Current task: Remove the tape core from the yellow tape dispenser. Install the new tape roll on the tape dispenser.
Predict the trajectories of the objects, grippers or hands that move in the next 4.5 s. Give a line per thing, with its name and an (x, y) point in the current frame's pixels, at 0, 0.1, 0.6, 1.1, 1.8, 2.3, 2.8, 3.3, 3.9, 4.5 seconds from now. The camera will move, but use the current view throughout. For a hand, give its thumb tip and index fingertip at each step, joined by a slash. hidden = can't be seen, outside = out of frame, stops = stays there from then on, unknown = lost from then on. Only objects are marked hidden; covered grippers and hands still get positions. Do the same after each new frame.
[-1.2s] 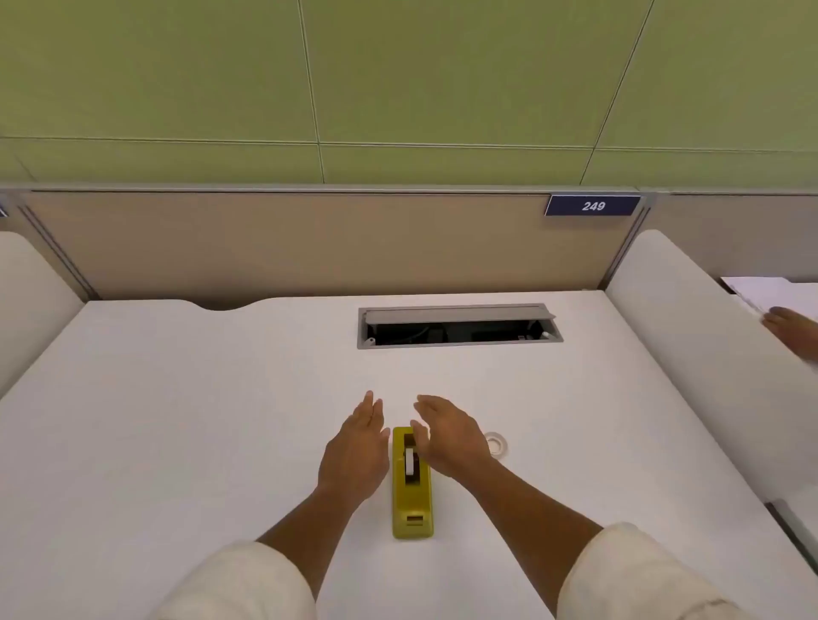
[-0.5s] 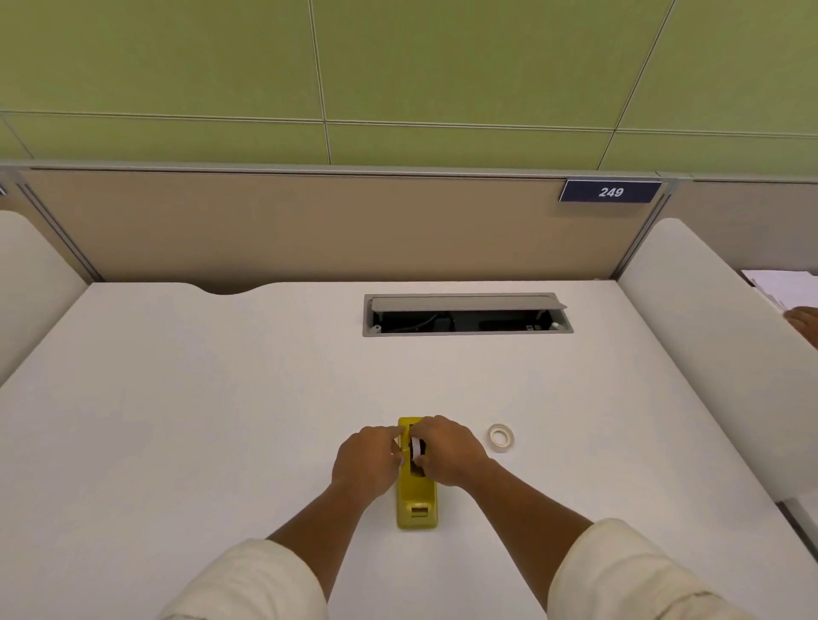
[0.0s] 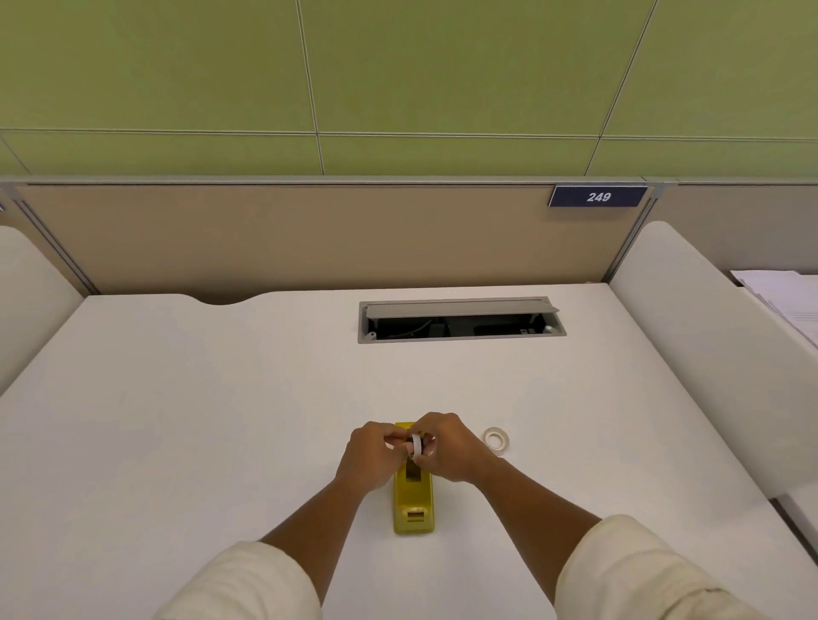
empty white tape core: (417, 446) (419, 444) (424, 439) (424, 432) (452, 411) (462, 421) (457, 429) (453, 436) stops
black dispenser spindle: (421, 446) (423, 444) (418, 440) (430, 431) (460, 412) (491, 413) (513, 405) (525, 411) (496, 405) (446, 408)
new clear tape roll: (496, 440) (496, 440) (496, 440) (496, 440) (496, 440) (496, 440) (496, 440) (499, 433) (483, 404) (448, 408)
left hand: (412, 448)/(413, 435) (416, 446)/(414, 434) (411, 441)/(413, 427) (417, 435)/(420, 427) (450, 412)/(454, 411) (457, 416)/(451, 421) (489, 456)/(494, 416) (505, 447)/(501, 420) (488, 419)/(482, 392) (454, 424)/(451, 393)
right hand: (414, 451)/(413, 443) (416, 448)/(414, 436) (420, 453)/(418, 425) (423, 447)/(421, 419) (460, 421)/(459, 409) (496, 421)/(495, 409) (514, 412)/(514, 402) (532, 418)/(529, 405) (504, 414)/(502, 398) (458, 417)/(455, 403)

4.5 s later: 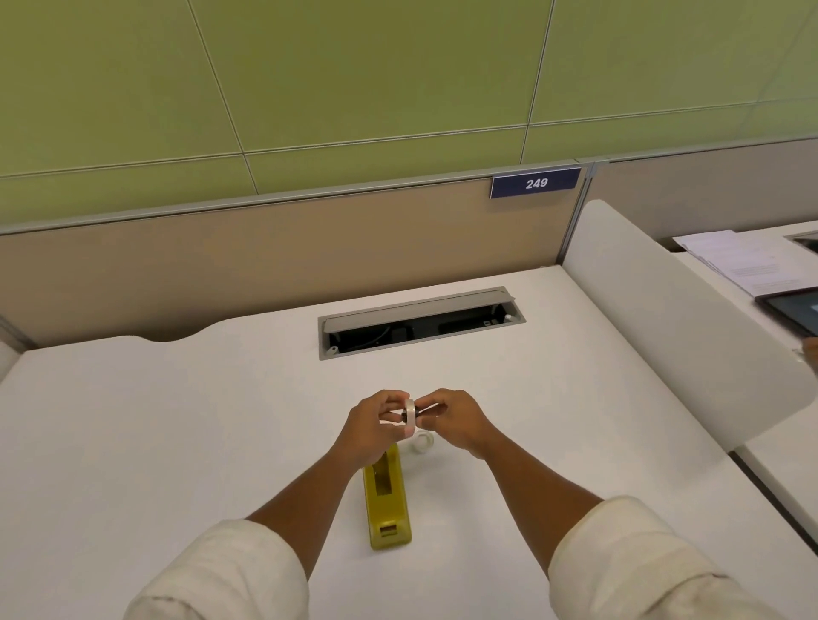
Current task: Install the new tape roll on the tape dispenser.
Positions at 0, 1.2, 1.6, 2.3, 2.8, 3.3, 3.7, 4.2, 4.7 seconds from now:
black dispenser spindle: (408, 414) (380, 463) (380, 470) stops
new clear tape roll: (410, 414) (379, 464) (379, 470) stops
left hand: (416, 430)/(410, 399) (385, 484)/(378, 447) (386, 489)/(378, 451) (388, 501)/(372, 439) (382, 507)/(369, 439) (376, 499)/(369, 446) stops
right hand: (419, 423)/(416, 408) (387, 466)/(385, 453) (388, 475)/(382, 454) (376, 473)/(377, 476) (380, 497)/(380, 498) (382, 508)/(385, 507) (388, 516)/(389, 513) (388, 540)/(388, 538) (391, 538)/(394, 536)

